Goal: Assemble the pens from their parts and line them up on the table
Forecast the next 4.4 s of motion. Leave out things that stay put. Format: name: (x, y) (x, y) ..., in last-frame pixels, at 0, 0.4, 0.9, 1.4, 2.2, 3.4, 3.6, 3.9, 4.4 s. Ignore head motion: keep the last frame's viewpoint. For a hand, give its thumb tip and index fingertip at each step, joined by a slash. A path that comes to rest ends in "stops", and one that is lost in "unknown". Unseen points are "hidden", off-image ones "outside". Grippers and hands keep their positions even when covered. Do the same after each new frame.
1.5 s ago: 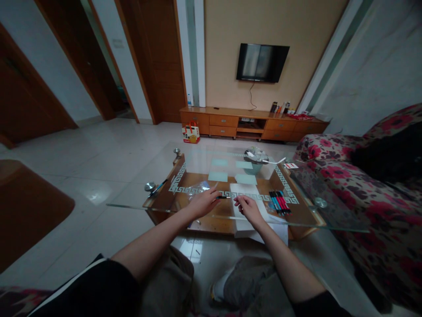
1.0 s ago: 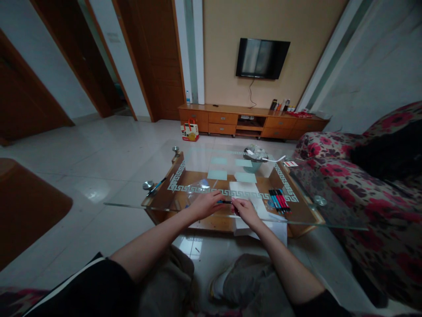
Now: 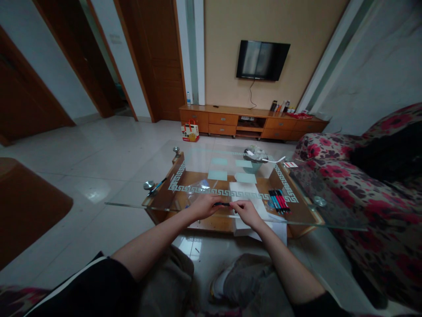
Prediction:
small black pen tip cone: hidden hidden hidden (231, 204) (238, 199) (243, 199) (247, 197) hidden hidden
right hand: (232, 204)/(230, 210) (232, 205)/(230, 202) (235, 201)/(234, 210) (234, 203)/(233, 204) (238, 199)/(237, 199) (244, 203)/(242, 197) (245, 200)/(245, 194) (240, 199)/(238, 200) (231, 204)/(230, 214)

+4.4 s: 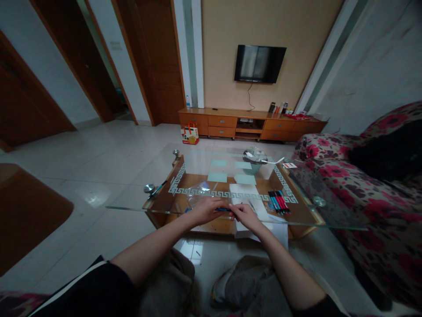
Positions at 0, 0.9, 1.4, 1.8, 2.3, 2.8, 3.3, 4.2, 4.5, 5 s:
black pen grip sleeve: hidden hidden hidden (235, 201) (251, 199) (247, 201) stops
right hand: (231, 205)/(230, 216) (230, 207)/(231, 216) (231, 209)/(231, 209) (237, 201)/(236, 199) (248, 200)/(247, 194) (247, 204)/(245, 197) (248, 205)/(244, 198) (247, 200)/(247, 193) (237, 203)/(234, 211) (233, 205)/(232, 217)

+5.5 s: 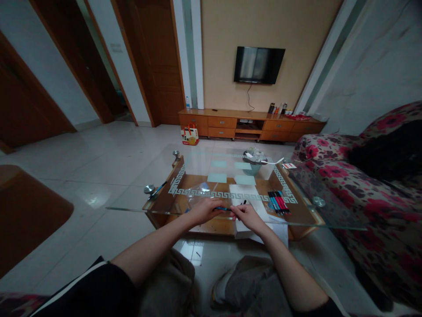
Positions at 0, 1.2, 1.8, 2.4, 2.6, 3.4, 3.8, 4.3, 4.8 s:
black pen grip sleeve: hidden hidden hidden hidden hidden (229, 206) (229, 204) (232, 201) (251, 196)
right hand: (232, 207)/(231, 217) (230, 212)/(230, 210) (231, 209)/(231, 212) (233, 206)/(234, 214) (232, 208)/(232, 209) (234, 206)/(233, 206) (234, 204)/(234, 204) (237, 201)/(237, 202) (253, 195)/(254, 194)

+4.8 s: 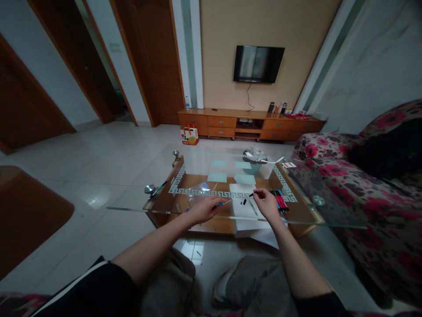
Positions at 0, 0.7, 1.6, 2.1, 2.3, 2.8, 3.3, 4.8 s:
thin pen ink refill: (227, 202) (226, 201) (225, 203) (226, 204) (225, 203) (225, 203) (228, 205) (235, 207)
left hand: (221, 207)/(228, 203) (221, 207)/(227, 203) (221, 209)/(229, 203) (220, 209)/(225, 207) (220, 209)/(225, 208) (220, 210)/(225, 208) (220, 211)/(227, 206) (212, 208)/(224, 198)
right hand: (253, 194)/(254, 193) (251, 205)/(247, 200) (232, 209)/(228, 200) (233, 208)/(232, 202) (233, 209)/(230, 206) (233, 210)/(228, 207) (235, 206)/(233, 204) (251, 210)/(250, 210)

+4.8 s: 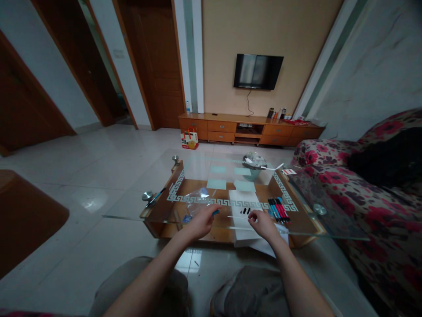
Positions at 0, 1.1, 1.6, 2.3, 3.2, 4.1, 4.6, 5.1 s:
blue pen barrel: (215, 213) hidden (220, 202) (209, 203) (211, 204) (214, 211) (215, 211) (215, 207)
left hand: (211, 218)/(224, 208) (220, 220)/(227, 219) (214, 205)/(221, 201) (213, 204)/(211, 200) (212, 206)/(210, 200) (216, 209)/(217, 205) (218, 215)/(219, 204) (217, 212)/(217, 201)
right hand: (251, 220)/(250, 219) (231, 218)/(229, 218) (240, 211)/(239, 202) (265, 200)/(265, 197) (258, 206)/(255, 203) (256, 206)/(254, 205) (257, 205)/(255, 205) (252, 209)/(253, 209)

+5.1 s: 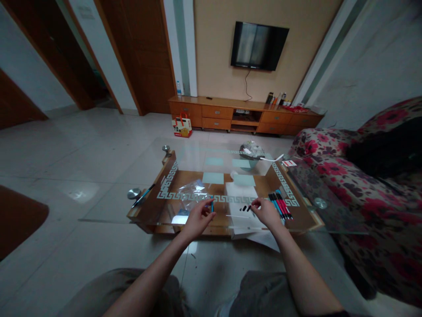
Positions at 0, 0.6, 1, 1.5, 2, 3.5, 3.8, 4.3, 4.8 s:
blue pen barrel: (212, 208) (214, 210) (213, 210) (214, 209) (213, 211) (220, 220) (219, 219) (213, 215) (213, 215)
left hand: (214, 214)/(214, 200) (216, 218)/(214, 207) (215, 219)/(214, 210) (216, 217)/(215, 210) (215, 219)/(214, 211) (219, 226)/(222, 217) (218, 226)/(221, 217) (216, 222)/(215, 214) (216, 222)/(214, 215)
right hand: (253, 206)/(253, 206) (259, 203)/(258, 203) (259, 199)/(258, 195) unknown

